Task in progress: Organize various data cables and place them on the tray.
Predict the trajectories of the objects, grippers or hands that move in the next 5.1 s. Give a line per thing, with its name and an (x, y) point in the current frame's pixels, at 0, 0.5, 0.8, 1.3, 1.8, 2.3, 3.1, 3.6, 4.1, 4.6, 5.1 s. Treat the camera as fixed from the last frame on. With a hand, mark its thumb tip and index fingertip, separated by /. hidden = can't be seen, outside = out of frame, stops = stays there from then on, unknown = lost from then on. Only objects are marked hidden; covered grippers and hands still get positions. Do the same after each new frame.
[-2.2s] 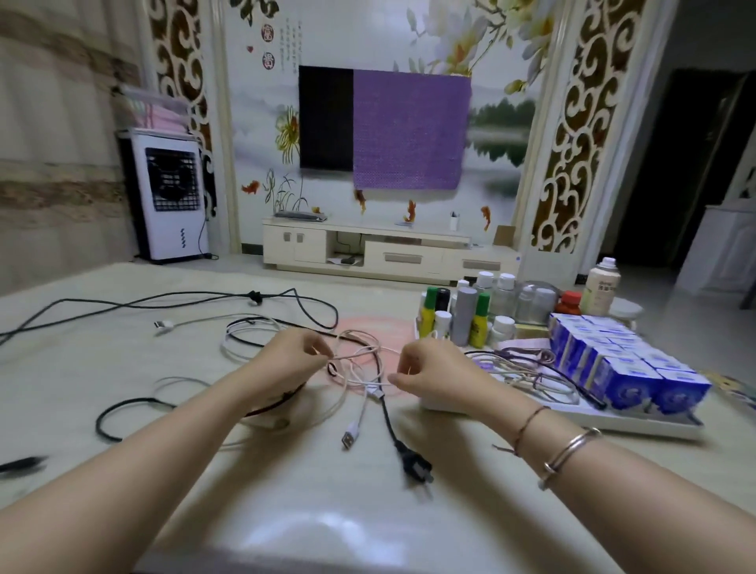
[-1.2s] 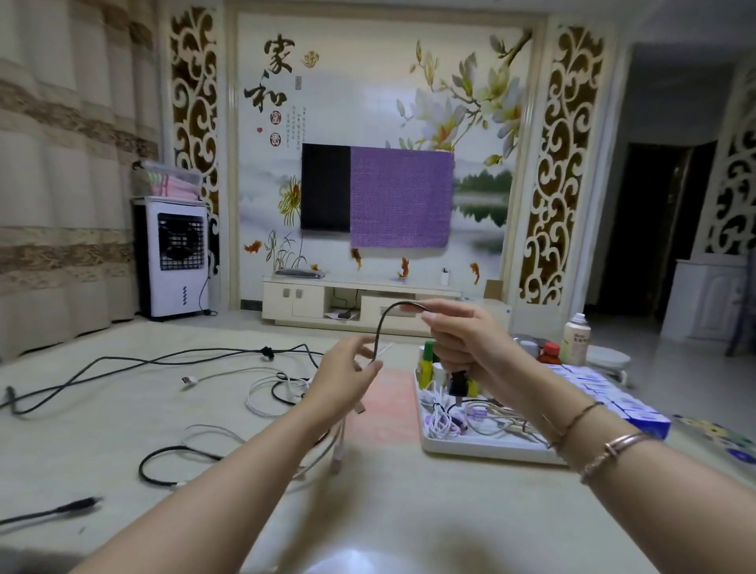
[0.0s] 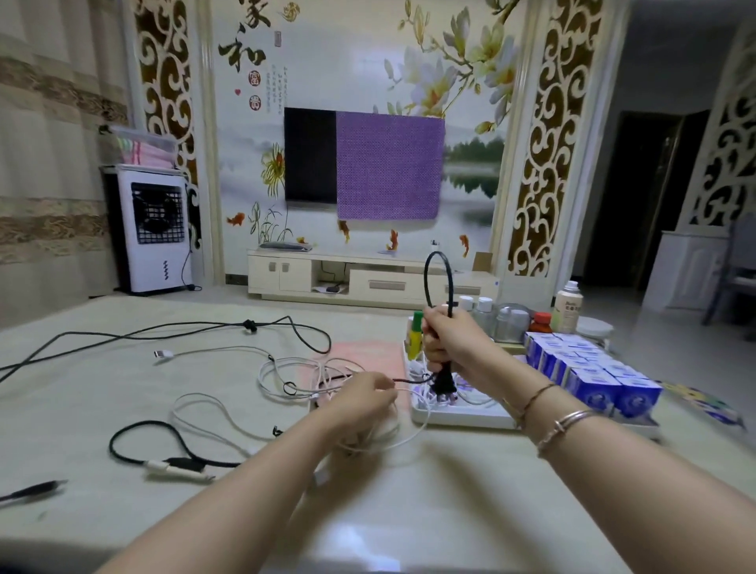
black power cord: (432, 337) (434, 347) (434, 370) (398, 408) (383, 385) (418, 322) (404, 323) (405, 328) (459, 299) (407, 337) (457, 297)
white USB cable: (390, 432) (376, 445) (386, 460) (346, 445) (346, 445) (346, 445) (343, 463) (345, 472) (333, 506) stops
left hand: (393, 390)/(396, 391) (404, 407)/(411, 408) (401, 404)/(400, 396) (373, 408)/(375, 400) (339, 397)/(343, 393) (337, 372)/(336, 380) (389, 327)/(391, 347) (399, 345)/(399, 367) (353, 384)/(345, 387) (376, 328)/(368, 335) (361, 351)/(362, 360)
right hand: (426, 309)/(426, 326) (424, 331)/(422, 338) (423, 361)/(422, 358) (396, 397)/(391, 397) (392, 398)/(405, 391) (427, 320)/(419, 321) (383, 308)/(378, 312) (377, 324)/(379, 327) (459, 270)/(454, 278) (386, 343)/(383, 339) (447, 290)/(436, 296)

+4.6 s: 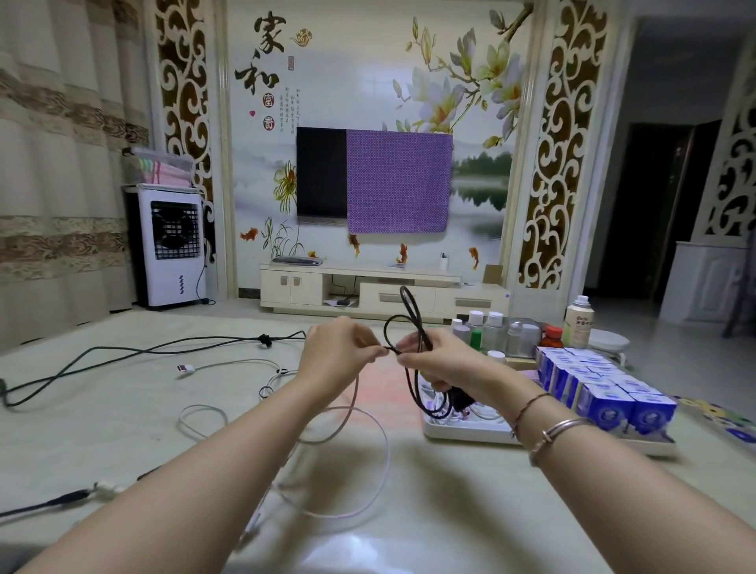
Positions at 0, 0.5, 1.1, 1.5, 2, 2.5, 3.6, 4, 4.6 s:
black power cord: (419, 353) (468, 313) (502, 313) (483, 343) (487, 318) (421, 367) (257, 355) (248, 363) (198, 346)
left hand: (389, 344)/(382, 350) (375, 366)/(375, 375) (402, 341)/(413, 348) (455, 344)/(462, 355) (421, 381)/(424, 383) (393, 367)/(386, 360) (285, 370)/(285, 365) (275, 365)/(282, 367) (226, 349)/(222, 354)
right hand: (399, 358)/(396, 355) (458, 307)/(448, 312) (478, 299)/(471, 309) (442, 322)/(445, 329) (467, 291)/(463, 311) (401, 348)/(395, 355) (254, 343)/(250, 351) (272, 359)/(272, 355) (297, 399)/(286, 399)

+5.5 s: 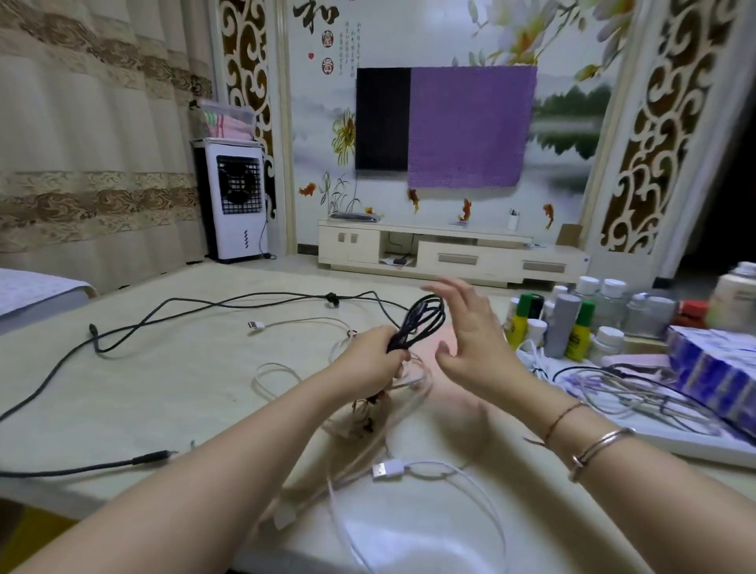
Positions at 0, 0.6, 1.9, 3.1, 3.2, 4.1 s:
black power cord: (408, 334) (656, 332) (690, 403) stops
white USB cable: (413, 503) (413, 503) (413, 503) (523, 443) (517, 435) (516, 331)
left hand: (404, 349)/(404, 354) (587, 347)/(589, 346) (370, 381)/(389, 375) (432, 459)/(432, 459) (443, 419)/(441, 423) (489, 348)/(485, 354)
right hand: (443, 342)/(422, 289) (624, 356)/(605, 315) (443, 392)/(429, 383) (526, 304)/(529, 318) (507, 330)/(509, 342) (591, 303)/(568, 324)

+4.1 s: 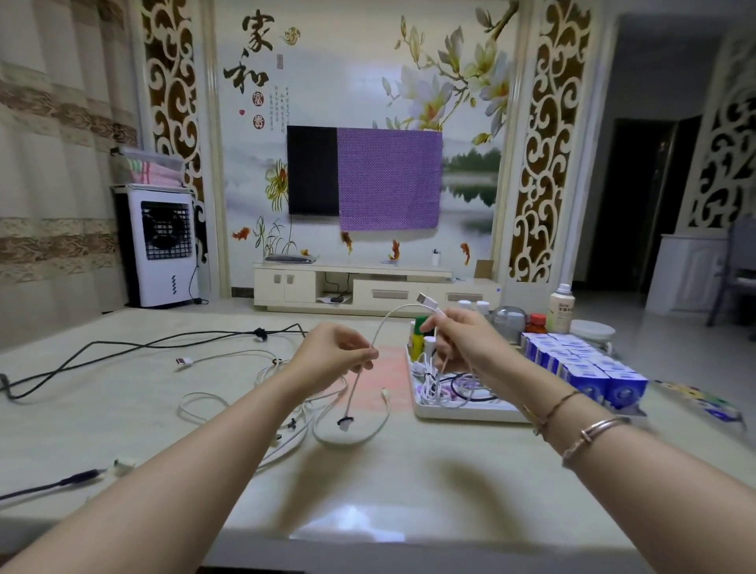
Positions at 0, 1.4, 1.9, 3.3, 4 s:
white USB cable: (408, 343) (423, 373) (442, 372) (434, 389) (421, 400)
left hand: (375, 353)/(374, 359) (423, 433)/(418, 420) (429, 407)/(428, 407) (408, 371)/(407, 379) (408, 375)/(407, 355)
right hand: (437, 314)/(422, 330) (431, 341)/(421, 345) (457, 338)/(453, 343) (413, 368)/(416, 371) (399, 393)/(390, 410)

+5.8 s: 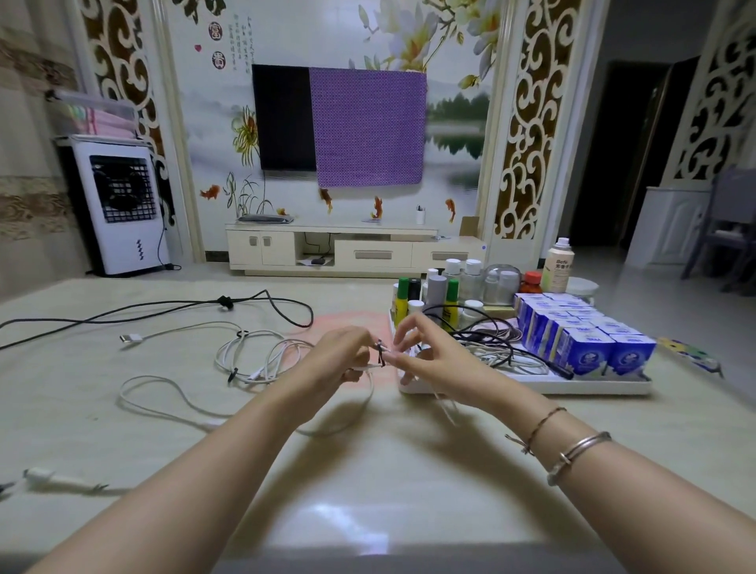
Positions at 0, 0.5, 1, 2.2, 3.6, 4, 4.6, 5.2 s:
white USB cable: (387, 357) (403, 349) (431, 306) (432, 344) stops
beige USB cable: (165, 402) (165, 402) (165, 402) (283, 378) (427, 287) (425, 302) (370, 332) (407, 283)
left hand: (371, 343)/(380, 348) (385, 336)/(388, 342) (398, 296)/(400, 290) (270, 381)/(261, 381) (391, 329)/(402, 345) (371, 367)/(358, 386) (366, 344)/(361, 353) (356, 327)/(365, 338)
right hand: (381, 351)/(394, 343) (398, 351)/(405, 357) (437, 325)/(438, 308) (297, 377)/(302, 371) (390, 291)/(384, 287) (429, 277)/(423, 299) (369, 335)/(387, 344) (426, 281)/(423, 304)

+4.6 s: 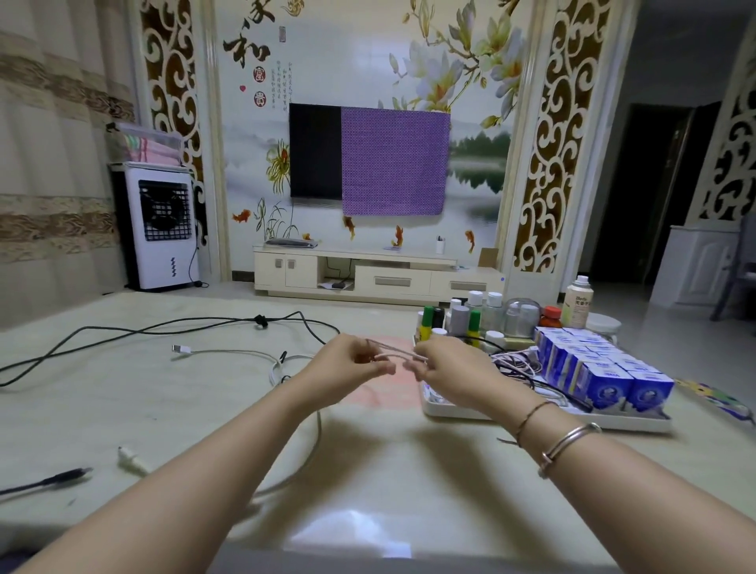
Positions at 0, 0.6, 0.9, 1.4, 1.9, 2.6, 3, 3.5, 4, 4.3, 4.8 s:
beige USB cable: (402, 355) (439, 311) (443, 316) (447, 339) (512, 305) (429, 410) (424, 426) (441, 387) (403, 379) (402, 357) (385, 369)
left hand: (398, 365)/(393, 374) (388, 350)/(397, 361) (390, 362)/(389, 357) (422, 373)/(424, 385) (397, 381)/(396, 382) (389, 421)/(390, 419) (358, 409)/(363, 401) (427, 374)/(430, 383) (376, 340)/(386, 360) (417, 356)/(408, 347) (406, 356)/(413, 365)
right hand: (401, 359)/(416, 367) (454, 312)/(451, 332) (453, 317)/(449, 338) (420, 341)/(427, 347) (497, 284)/(493, 293) (420, 416)/(438, 425) (424, 441)/(436, 438) (402, 406)/(423, 403) (402, 404)/(406, 415) (395, 396)/(414, 396) (448, 326)/(435, 320)

